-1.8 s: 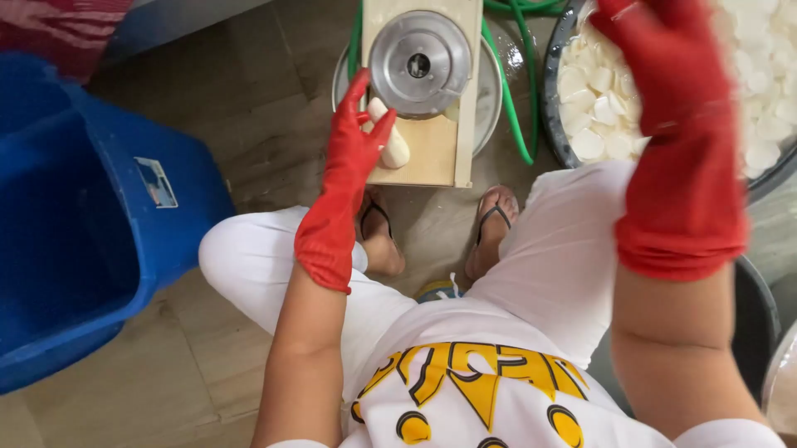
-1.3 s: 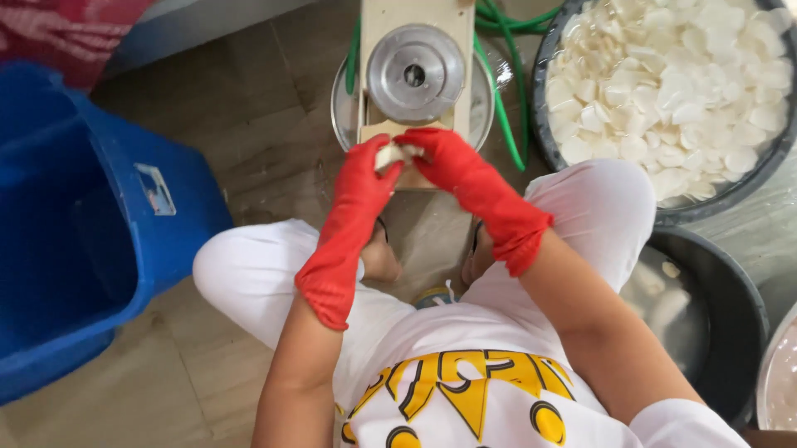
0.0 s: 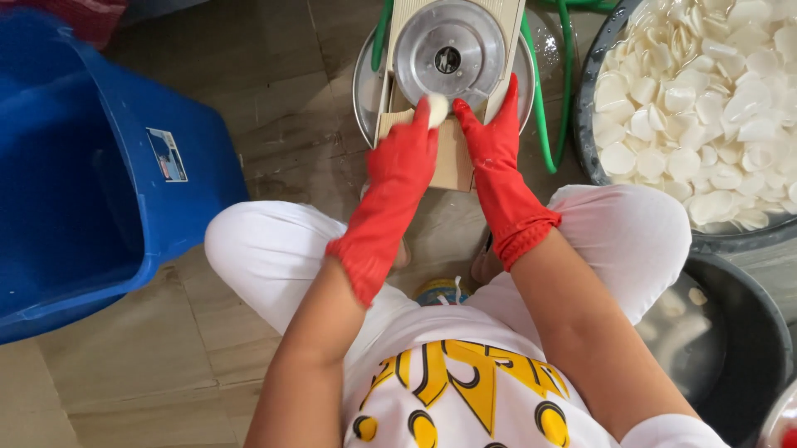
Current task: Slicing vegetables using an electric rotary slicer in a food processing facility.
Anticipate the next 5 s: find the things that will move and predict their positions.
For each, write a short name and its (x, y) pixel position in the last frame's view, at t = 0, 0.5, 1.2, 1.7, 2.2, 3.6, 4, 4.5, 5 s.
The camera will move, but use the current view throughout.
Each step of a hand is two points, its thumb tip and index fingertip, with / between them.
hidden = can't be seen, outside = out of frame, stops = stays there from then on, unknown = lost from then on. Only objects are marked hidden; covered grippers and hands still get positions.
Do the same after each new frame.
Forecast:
short peeled white root piece: (435, 111) (427, 130) (418, 146) (432, 121) (422, 140) (424, 141) (425, 133) (425, 138) (424, 144)
left hand: (434, 135)/(424, 101) (426, 155)/(417, 122) (416, 172)/(406, 140) (428, 147)/(422, 116) (420, 167)/(412, 139) (421, 168)/(414, 142) (422, 161)/(415, 133) (423, 165)/(414, 138) (422, 170)/(413, 144)

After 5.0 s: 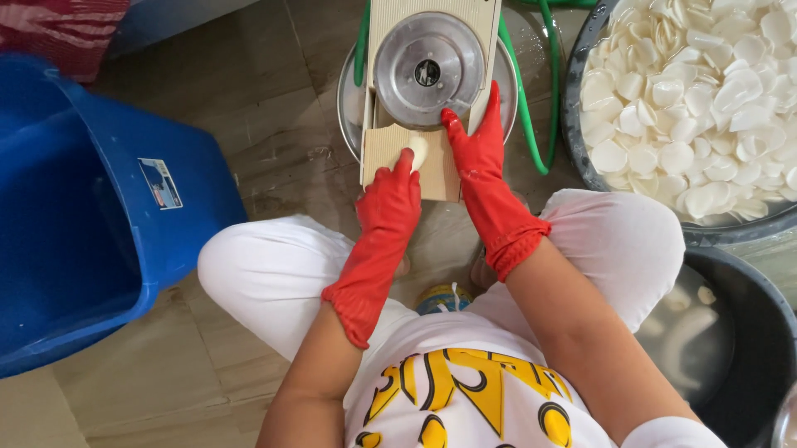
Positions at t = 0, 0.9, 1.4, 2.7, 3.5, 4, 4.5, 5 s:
short peeled white root piece: (416, 153) (419, 147) (419, 149) (428, 129) (418, 139) (415, 154) (420, 153) (423, 152)
left hand: (416, 179)/(405, 154) (419, 174)/(409, 148) (419, 176)/(409, 150) (430, 153)/(419, 128) (418, 156)/(405, 140) (421, 164)/(407, 156) (427, 167)/(412, 166) (431, 163)/(415, 162)

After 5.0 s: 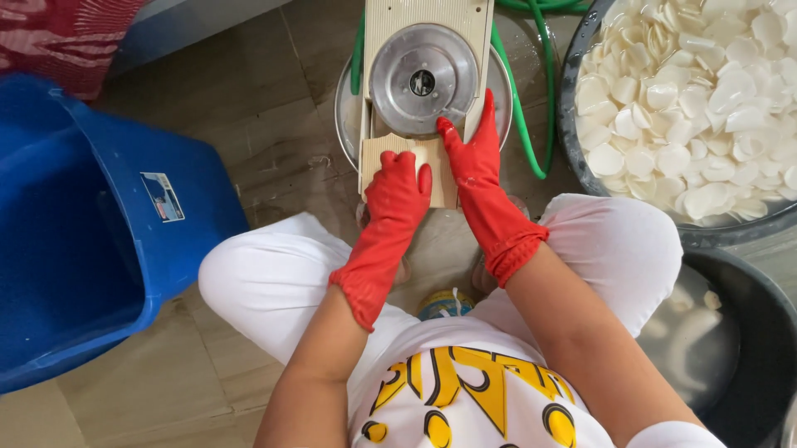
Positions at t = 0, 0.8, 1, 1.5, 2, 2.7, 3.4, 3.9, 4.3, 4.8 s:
short peeled white root piece: (417, 159) (426, 120) (416, 148) (417, 144) (421, 128) (428, 95) (421, 163) (419, 155) (421, 125) (420, 126)
left hand: (426, 170)/(410, 169) (432, 129)/(419, 131) (426, 161)/(411, 164) (421, 152)/(413, 161) (426, 137)/(414, 144) (432, 101)/(423, 99) (428, 172)/(413, 179) (429, 163)/(412, 172) (432, 128)/(417, 135) (433, 131)/(415, 139)

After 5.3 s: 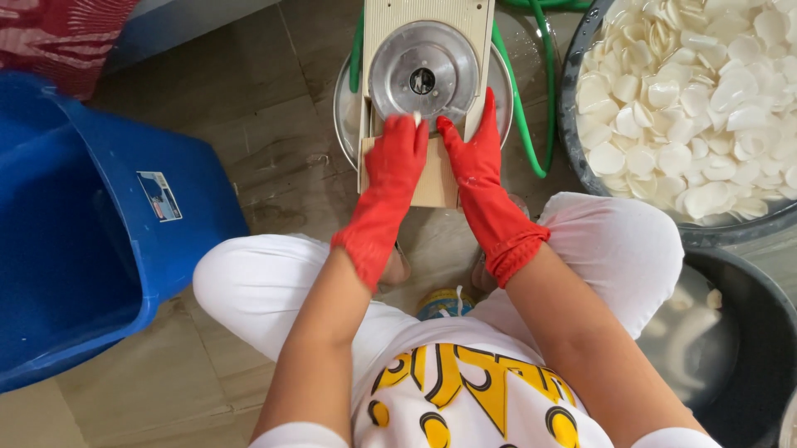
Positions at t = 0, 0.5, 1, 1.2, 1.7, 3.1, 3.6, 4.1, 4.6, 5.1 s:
short peeled white root piece: (416, 119) (418, 120) hidden hidden hidden hidden (426, 132) (410, 142) (419, 151) (425, 153)
left hand: (425, 123)/(413, 136) (427, 127)/(410, 91) (425, 121)/(413, 81) (427, 150)/(418, 111) (427, 142)/(422, 105) (436, 106)/(427, 81) (418, 150)/(421, 115) (408, 157)/(412, 122) (417, 159)/(413, 123) (427, 162)/(425, 127)
right hand: (440, 113)/(490, 86) (442, 125)/(488, 91) (444, 125)/(491, 92) (444, 126)/(491, 94) (440, 113)/(492, 87) (525, 53)/(559, 36) outside (637, 12)/(627, 15) (445, 114)/(497, 82) (448, 113)/(498, 81)

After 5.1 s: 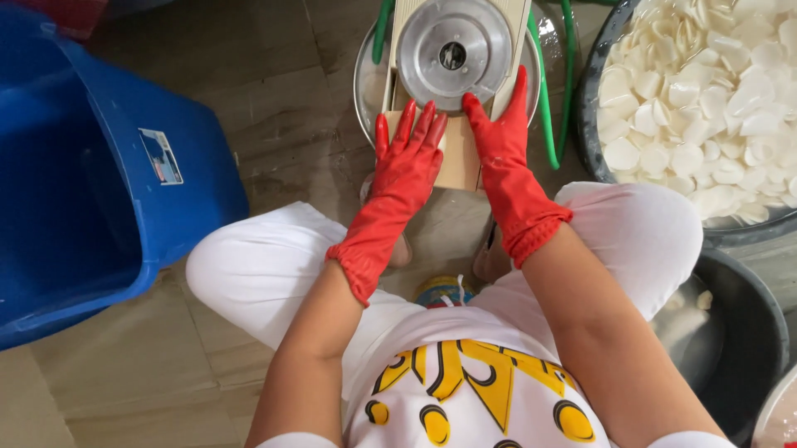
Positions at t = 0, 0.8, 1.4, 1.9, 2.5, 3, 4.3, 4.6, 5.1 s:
short peeled white root piece: (440, 143) (452, 83) (448, 88) (444, 89) hidden hidden hidden hidden hidden
long thick peeled white root: hidden hidden hidden hidden hidden hidden (528, 303) (541, 288) (546, 294)
left hand: (440, 152)/(443, 115) (451, 92)/(454, 54) (447, 100)/(448, 62) (444, 100)/(444, 62) (454, 94)/(459, 59) (439, 179)/(447, 157) (369, 143)/(353, 115) (411, 116)/(408, 85) (439, 103)/(437, 75)
right hand: (467, 102)/(521, 73) (464, 100)/(516, 67) (465, 99)/(516, 65) (464, 100)/(517, 67) (466, 98)/(518, 68) (454, 113)/(500, 74) (626, 255)/(643, 253) (528, 286)/(545, 281) (529, 296)/(540, 288)

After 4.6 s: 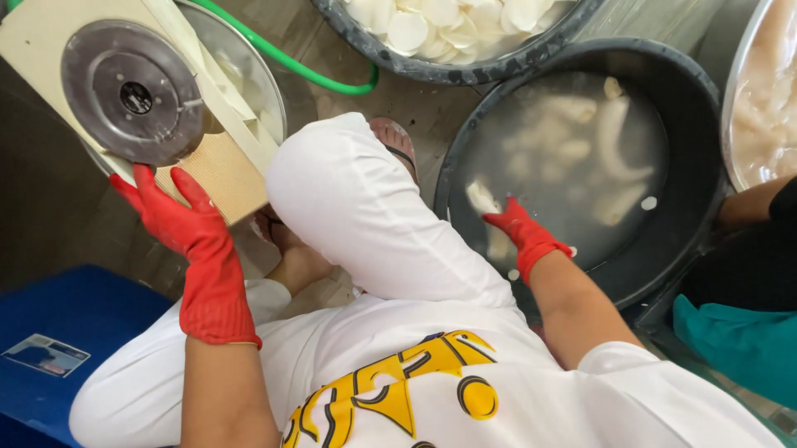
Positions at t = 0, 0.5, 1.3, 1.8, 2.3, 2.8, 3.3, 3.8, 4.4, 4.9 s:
long thick peeled white root: (489, 218) (489, 225) (668, 123) (141, 284) (1, 354) outside (101, 209) (99, 171) (84, 148) (97, 158)
left hand: (181, 177)/(146, 156) (210, 141)/(180, 119) (230, 151)/(192, 138) (226, 201)/(206, 141) (141, 261)/outside (177, 218)/(126, 166) (242, 165)/(179, 160) (232, 139)/(173, 138) (222, 123)/(161, 132) (225, 125)/(167, 135)
right hand: (485, 217)/(504, 200) (485, 230)/(498, 212) (661, 124)/(710, 69) (346, 80)/(305, 54) (212, 140)/(210, 127) (195, 138)/(224, 170) (259, 112)/(277, 56) (245, 107)/(262, 58) (243, 111)/(265, 65) (244, 117)/(266, 62)

